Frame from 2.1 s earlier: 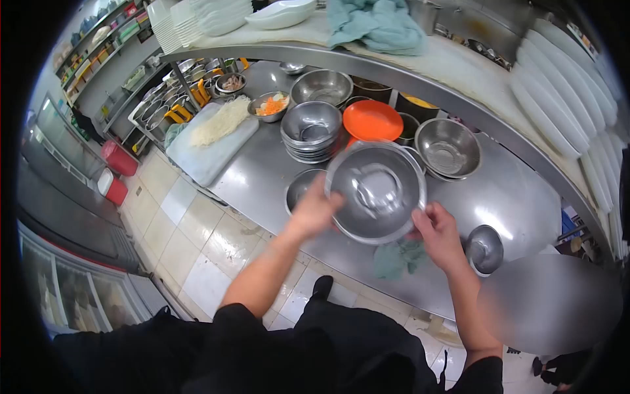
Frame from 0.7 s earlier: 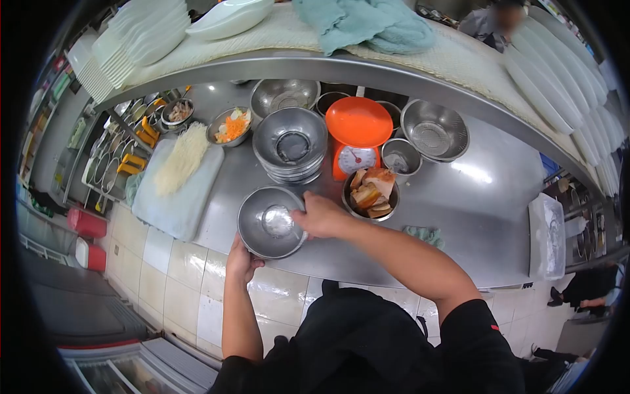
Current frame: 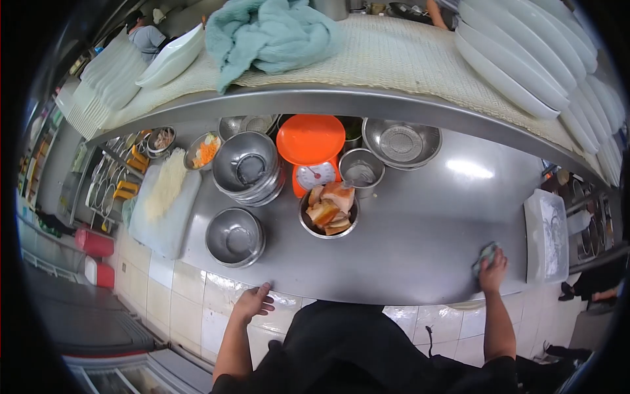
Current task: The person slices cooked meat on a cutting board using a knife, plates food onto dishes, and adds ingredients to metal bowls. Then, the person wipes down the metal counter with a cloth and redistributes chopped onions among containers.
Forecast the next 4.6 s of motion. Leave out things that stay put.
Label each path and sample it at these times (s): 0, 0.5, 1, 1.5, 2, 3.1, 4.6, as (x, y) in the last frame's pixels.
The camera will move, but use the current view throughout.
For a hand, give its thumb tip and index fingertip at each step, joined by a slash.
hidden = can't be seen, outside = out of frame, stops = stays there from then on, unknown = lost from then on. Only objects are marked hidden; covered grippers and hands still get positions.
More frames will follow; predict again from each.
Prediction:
small green wiping cloth: (486, 258) (372, 259) (491, 218) (487, 229) (419, 237) stops
tall steel canister for sliced onions: hidden hidden hidden hidden hidden (395, 181) (125, 200)
left hand: (268, 284)/(269, 292) (286, 288)/(270, 291) (313, 315)/(307, 315) (325, 303)/(320, 299) (334, 300)/(326, 298) (186, 325)/(193, 326) (119, 139)/(120, 138)
right hand: (484, 259)/(497, 246) (360, 276)/(353, 252) (488, 220)/(494, 204) (482, 229)/(488, 213) (456, 137)/(455, 131) (432, 195)/(456, 174) (122, 220)/(121, 213)

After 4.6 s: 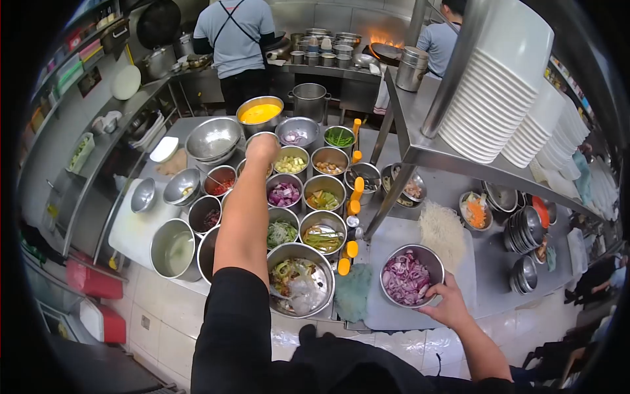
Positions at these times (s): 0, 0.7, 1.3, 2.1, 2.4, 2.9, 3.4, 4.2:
tall steel canister for sliced onions: (412, 277) (368, 270) (306, 136) (300, 130) (304, 131) (295, 126) (333, 95) (301, 99)
shallow steel bowl for sliced onions: (297, 133) (297, 133) (268, 90) (268, 91) (300, 105) (273, 89) (294, 121) (297, 134)
left hand: (277, 148)/(273, 146) (285, 120)/(283, 121) (252, 95)/(253, 95) (256, 102)/(254, 83) (283, 115)/(304, 100) (263, 101)/(264, 77) (279, 121)/(278, 115) (285, 104)/(285, 93)
right hand: (418, 310)/(431, 298) (365, 310)/(387, 295) (303, 169)/(320, 160) (299, 141)/(306, 139) (299, 142)/(308, 139) (295, 137)/(306, 132) (331, 112)/(344, 110) (309, 131)/(317, 125)

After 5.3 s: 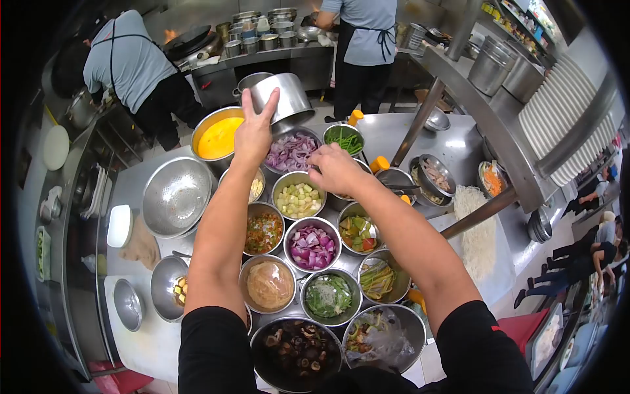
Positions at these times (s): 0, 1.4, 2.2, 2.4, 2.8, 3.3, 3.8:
tall steel canister for sliced onions: (280, 102) (275, 105) (181, 119) (103, 220) (127, 390) outside outside
left hand: (258, 128)/(277, 90) (259, 129)/(251, 86) (161, 143)/(163, 128) (90, 248)/(90, 233) outside outside outside
right hand: (313, 172)/(312, 164) (266, 125)/(269, 106) (280, 206)/(277, 190) (355, 291)/(352, 279) (405, 331)/(430, 328) outside (236, 369)/(231, 360)

